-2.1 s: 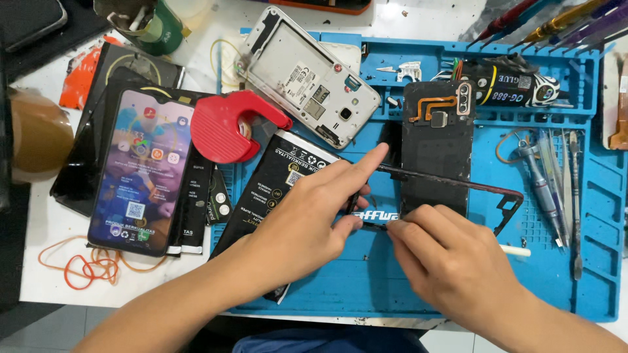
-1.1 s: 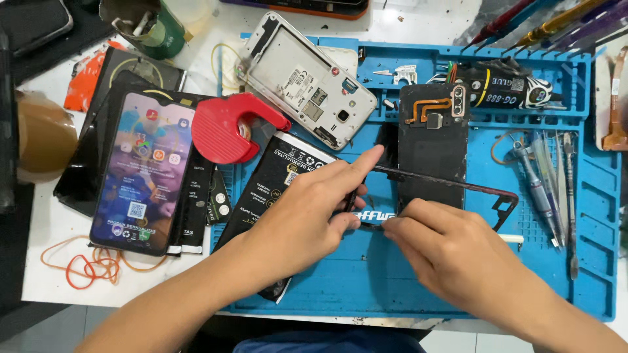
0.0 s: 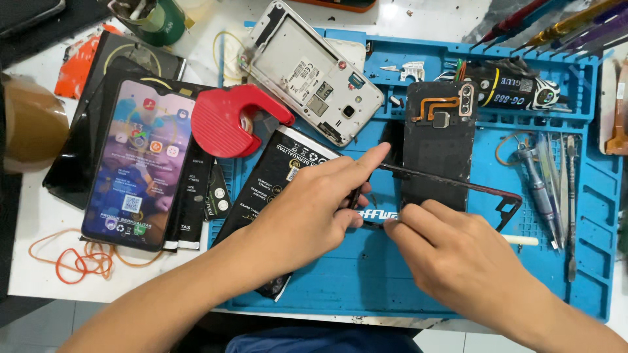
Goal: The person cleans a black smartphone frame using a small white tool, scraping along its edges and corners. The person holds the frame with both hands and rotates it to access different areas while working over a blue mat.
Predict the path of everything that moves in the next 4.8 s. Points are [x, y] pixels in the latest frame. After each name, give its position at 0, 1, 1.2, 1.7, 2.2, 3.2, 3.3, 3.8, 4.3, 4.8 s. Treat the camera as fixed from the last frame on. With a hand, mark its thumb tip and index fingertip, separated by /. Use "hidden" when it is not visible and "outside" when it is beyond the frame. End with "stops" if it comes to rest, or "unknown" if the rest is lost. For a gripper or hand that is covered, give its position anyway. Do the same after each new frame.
small white scraping tool: [516, 239] [518, 250] [516, 250] [512, 258] [514, 240] [510, 234] [515, 242] [512, 248] [516, 252] [519, 256]
left hand: [353, 216]/[388, 146] [357, 222]/[387, 147] [358, 222]/[385, 147] [348, 223]/[385, 146] [345, 217]/[384, 148] [346, 221]/[384, 148] [346, 221]/[384, 149] [337, 214]/[387, 151] [349, 219]/[391, 148] [351, 228]/[390, 151]
right hand: [399, 230]/[404, 235] [400, 234]/[399, 227] [400, 234]/[398, 228] [397, 235]/[404, 235] [393, 231]/[405, 237] [411, 235]/[386, 227] [409, 236]/[390, 221] [411, 234]/[389, 227] stops

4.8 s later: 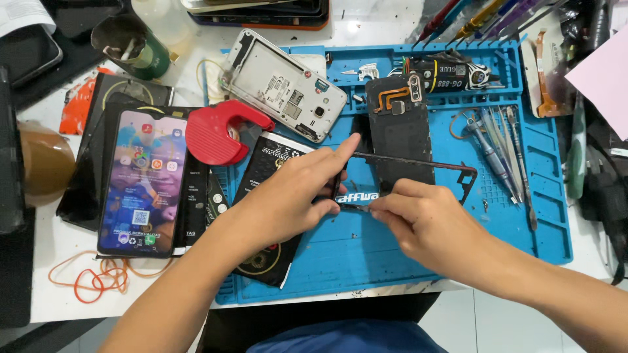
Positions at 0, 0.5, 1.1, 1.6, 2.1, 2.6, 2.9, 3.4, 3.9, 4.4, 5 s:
small white scraping tool: [476, 205] [479, 208] [471, 205] [471, 215] [472, 206] [474, 222] [472, 218] hidden hidden hidden hidden
left hand: [337, 211]/[358, 138] [338, 212]/[359, 139] [331, 209]/[357, 138] [327, 203]/[359, 140] [328, 204]/[359, 138] [326, 205]/[360, 138] [327, 207]/[359, 137] [330, 210]/[358, 138] [329, 207]/[357, 139] stops
right hand: [378, 212]/[369, 207] [387, 209]/[377, 203] [381, 213]/[372, 207] [376, 213]/[370, 212] [377, 212]/[369, 210] [374, 214]/[368, 211] [375, 214]/[367, 211] [371, 213]/[367, 215] [373, 213]/[382, 215] [378, 214]/[374, 209] [373, 217]/[371, 219]

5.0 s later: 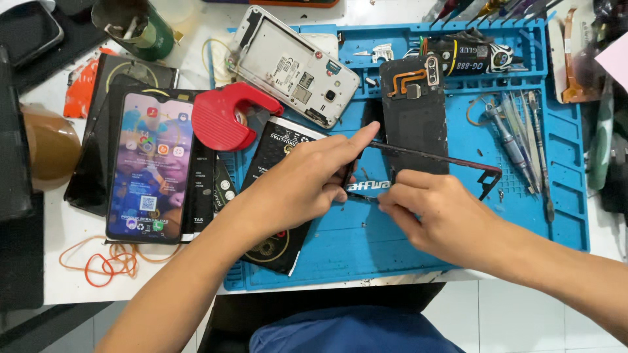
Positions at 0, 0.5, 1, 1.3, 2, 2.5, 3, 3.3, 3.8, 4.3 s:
black smartphone frame: [431, 156] [430, 161] [433, 161] [433, 162] [431, 159] [434, 157] [436, 164] [436, 170] [436, 173] [434, 164]
small white scraping tool: hidden hidden hidden hidden hidden [495, 220] [493, 210] [491, 204] [492, 225] hidden
left hand: [338, 191]/[375, 124] [337, 191]/[377, 128] [340, 194]/[380, 126] [337, 192]/[381, 127] [346, 182]/[381, 129] [348, 180]/[385, 130] [349, 181]/[389, 136] [346, 182]/[389, 138] [343, 181]/[389, 138] [349, 182]/[385, 134]
right hand: [385, 205]/[383, 207] [382, 208]/[381, 211] [389, 210]/[384, 203] [388, 209]/[384, 202] [390, 208]/[387, 204] [389, 204]/[392, 209] [382, 208]/[383, 210] [380, 206]/[395, 211] [376, 210]/[389, 212] [394, 214]/[394, 208]

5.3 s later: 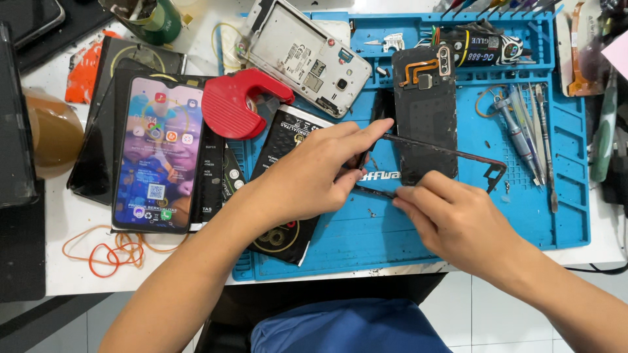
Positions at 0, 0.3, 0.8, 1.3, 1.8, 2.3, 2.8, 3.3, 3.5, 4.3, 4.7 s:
black smartphone frame: [441, 149] [439, 148] [440, 149] [439, 148] [439, 148] [438, 149] [440, 148] [438, 146] [440, 149] [421, 145] [394, 134]
small white scraping tool: hidden hidden [506, 216] [501, 220] [500, 208] [507, 200] [520, 202] [510, 211] [514, 203] [509, 150] [457, 119]
left hand: [360, 172]/[391, 122] [359, 171]/[391, 122] [361, 173]/[391, 122] [360, 172]/[391, 123] [359, 171]/[390, 123] [357, 170]/[389, 123] [359, 171]/[392, 123] [358, 172]/[390, 122] [359, 173]/[392, 123] [357, 170]/[381, 107] [361, 175]/[377, 111]
right hand: [398, 205]/[398, 194] [397, 205]/[400, 196] [395, 201]/[400, 197] [388, 204]/[398, 199] [383, 203]/[397, 201] [396, 201]/[408, 203] [401, 203]/[410, 203] [396, 195]/[403, 196] [402, 197]/[406, 195] [402, 179]/[402, 181] [385, 176]/[386, 177]

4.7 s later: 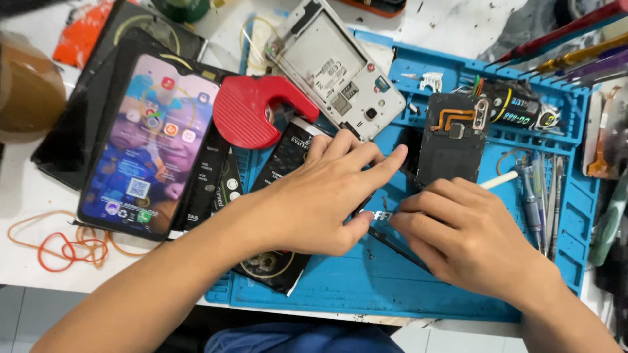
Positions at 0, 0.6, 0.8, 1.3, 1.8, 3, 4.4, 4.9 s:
small white scraping tool: [491, 183] [480, 194] [479, 195] [478, 193] [475, 190] [477, 190] [479, 188] [483, 183]
left hand: [371, 214]/[403, 150] [358, 219]/[401, 158] [358, 221]/[402, 158] [359, 221]/[403, 158] stops
right hand: [398, 224]/[398, 224] [390, 222]/[388, 225] [389, 223]/[387, 225] [390, 220]/[387, 222] [388, 222]/[384, 223] [391, 227]/[389, 229] stops

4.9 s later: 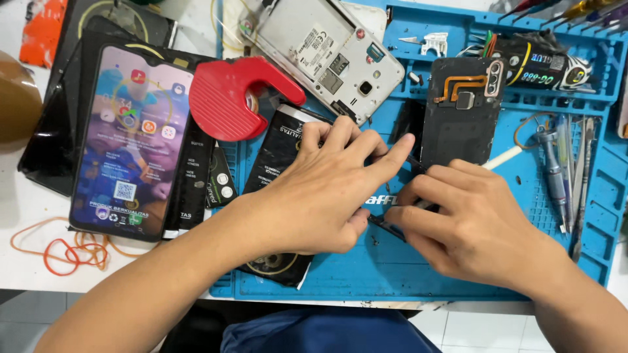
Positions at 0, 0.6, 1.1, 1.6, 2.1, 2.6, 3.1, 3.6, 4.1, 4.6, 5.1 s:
black smartphone frame: [418, 167] [419, 168] [423, 171] [424, 175] [426, 175] [435, 179] [439, 180] [444, 185] [447, 187] [454, 190] [455, 193]
small white scraping tool: [494, 163] [493, 164] [498, 166] [501, 170] [498, 165] [507, 169] [511, 171] [519, 181] [519, 180] [525, 181] [534, 190]
right hand: [394, 213]/[394, 219] [400, 216]/[396, 221] [401, 218]/[394, 223] [407, 218]/[399, 224] [415, 226]/[409, 229] [415, 230]/[410, 230] [417, 232]/[413, 230] [428, 238]/[420, 237] [433, 240]/[425, 241] [444, 247]/[437, 248] [452, 251]/[442, 253]

